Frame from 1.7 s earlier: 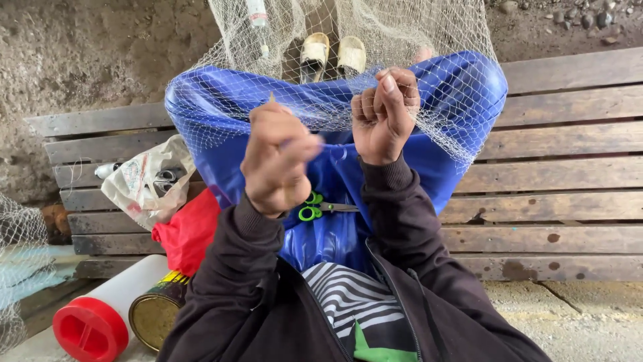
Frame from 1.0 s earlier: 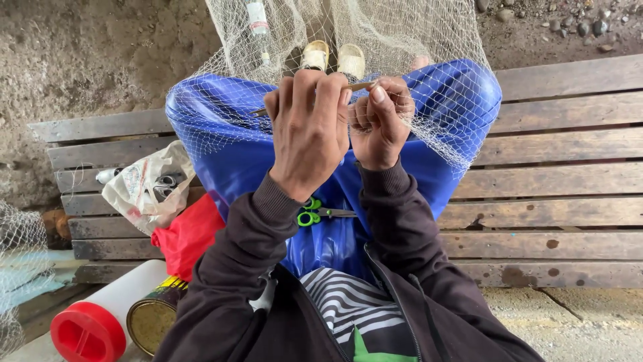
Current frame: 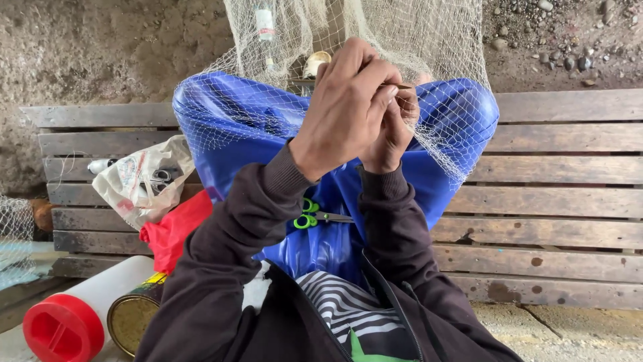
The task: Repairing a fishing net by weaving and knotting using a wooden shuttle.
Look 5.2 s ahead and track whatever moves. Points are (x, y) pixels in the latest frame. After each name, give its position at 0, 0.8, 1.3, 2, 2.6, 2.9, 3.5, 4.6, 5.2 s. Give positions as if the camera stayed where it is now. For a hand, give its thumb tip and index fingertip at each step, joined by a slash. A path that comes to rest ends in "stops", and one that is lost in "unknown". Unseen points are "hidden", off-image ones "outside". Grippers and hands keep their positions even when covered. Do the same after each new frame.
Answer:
wooden netting shuttle: (352, 84) (364, 85) (372, 86) (361, 98) (363, 93) (388, 83) (385, 81) (380, 81) (376, 87)
left hand: (388, 86)/(389, 86) (412, 41)/(411, 60) (358, 94)/(361, 88) (344, 112)/(356, 90) (349, 105)/(359, 89) (367, 89)/(368, 74) (365, 83)/(377, 78) (365, 88)/(374, 83) (356, 91)/(366, 87)

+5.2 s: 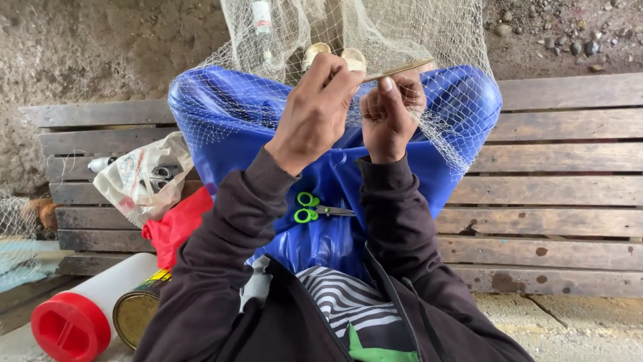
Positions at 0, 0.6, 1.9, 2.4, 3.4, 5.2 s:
wooden netting shuttle: (372, 77) (398, 68) (339, 192) (333, 188) (338, 91) (332, 136)
white fishing net: (372, 63) (377, 69) (368, 74) (370, 77) (368, 68) (374, 63)
left hand: (351, 83)/(361, 78) (435, 70)/(416, 53) (366, 184)/(383, 173) (357, 178)/(374, 166) (344, 87)/(349, 89) (398, 133)/(418, 136)
right hand: (384, 81)/(391, 93) (391, 83)/(388, 99) (376, 109)/(378, 106) (375, 114)/(377, 111) (397, 82)/(387, 83) (399, 81)/(399, 74)

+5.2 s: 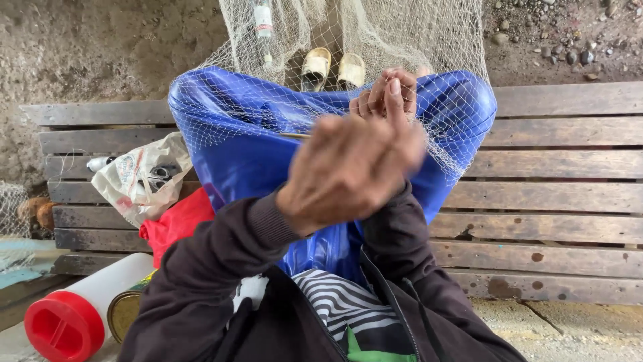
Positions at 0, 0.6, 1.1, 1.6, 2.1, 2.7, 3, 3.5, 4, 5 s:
wooden netting shuttle: (327, 139) (318, 146) (322, 179) (315, 127) (337, 82) (350, 74) (351, 72) (406, 162) (338, 63) (379, 106)
left hand: (391, 137)/(410, 140) (337, 135)/(347, 140) (337, 160)/(362, 163) (346, 129)/(358, 96) (346, 73)/(348, 77) (365, 69)/(361, 68) (387, 81)/(387, 59) (407, 164)/(428, 175) (380, 76)/(383, 74) (383, 125)/(376, 115)
right hand: (394, 86)/(394, 80) (383, 86)/(383, 79) (381, 89)/(383, 91) (395, 81)/(389, 80) (396, 84)/(387, 87) (396, 85)/(386, 90) (390, 88)/(386, 96) (391, 85)/(392, 82) (398, 99)/(391, 84) (402, 110)/(384, 83)

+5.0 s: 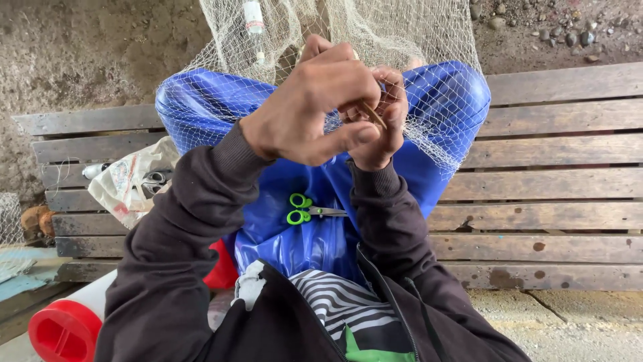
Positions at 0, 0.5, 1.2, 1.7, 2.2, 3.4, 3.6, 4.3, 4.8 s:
wooden netting shuttle: (364, 105) (358, 65) (343, 35) (333, 13) (309, 48) (327, 176) (331, 177) (286, 75) (303, 29)
white fishing net: (366, 60) (358, 66) (369, 59) (369, 57) (363, 61) (358, 69) (355, 71) (354, 55) (370, 55)
left hand: (368, 125)/(363, 113) (361, 54)/(380, 50) (414, 3)/(397, 27) (348, 54)/(343, 75) (348, 57)/(325, 81) (343, 160)/(354, 164) (348, 166)/(356, 164) (322, 87)/(328, 46) (349, 56)/(340, 62)
right hand: (392, 106)/(372, 78) (371, 82)/(366, 95) (365, 79)/(361, 77) (370, 81)/(363, 81) (367, 82)/(364, 82) (365, 99)/(364, 100) (366, 102)/(364, 101) (360, 83)/(361, 79) (365, 86)/(361, 87)

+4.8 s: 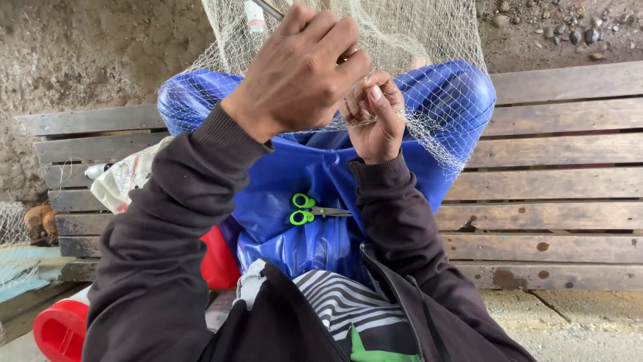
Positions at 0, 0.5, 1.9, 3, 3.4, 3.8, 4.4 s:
wooden netting shuttle: (306, 32) (350, 69) hidden (286, 52) (285, 56) (292, 36) (282, 33)
white fishing net: (374, 58) (362, 61) (353, 69) (360, 66) (366, 63) stops
left hand: (352, 59)/(343, 65) (400, 130)/(393, 128) (336, 132)/(356, 124) (339, 40)/(335, 46) (343, 46)/(330, 52) (350, 24)/(337, 39) (347, 30)/(335, 37)
right hand: (368, 89)/(364, 90) (372, 93)/(368, 91) (378, 94)/(373, 93) (364, 88)/(361, 86) (361, 83)/(361, 85) (365, 81)/(364, 80) (367, 88)/(357, 73)

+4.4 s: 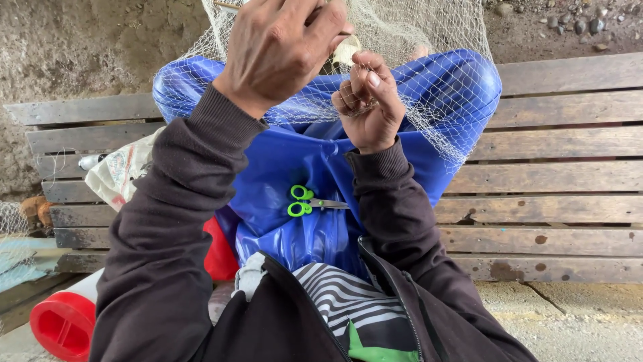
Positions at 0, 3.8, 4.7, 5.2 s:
wooden netting shuttle: (279, 16) hidden (280, 28) (285, 34)
white fishing net: (370, 47) (353, 35) (352, 44) (355, 44)
right hand: (367, 76)/(358, 60) (371, 36)/(365, 29) (374, 55)/(365, 45) (374, 60)/(365, 50)

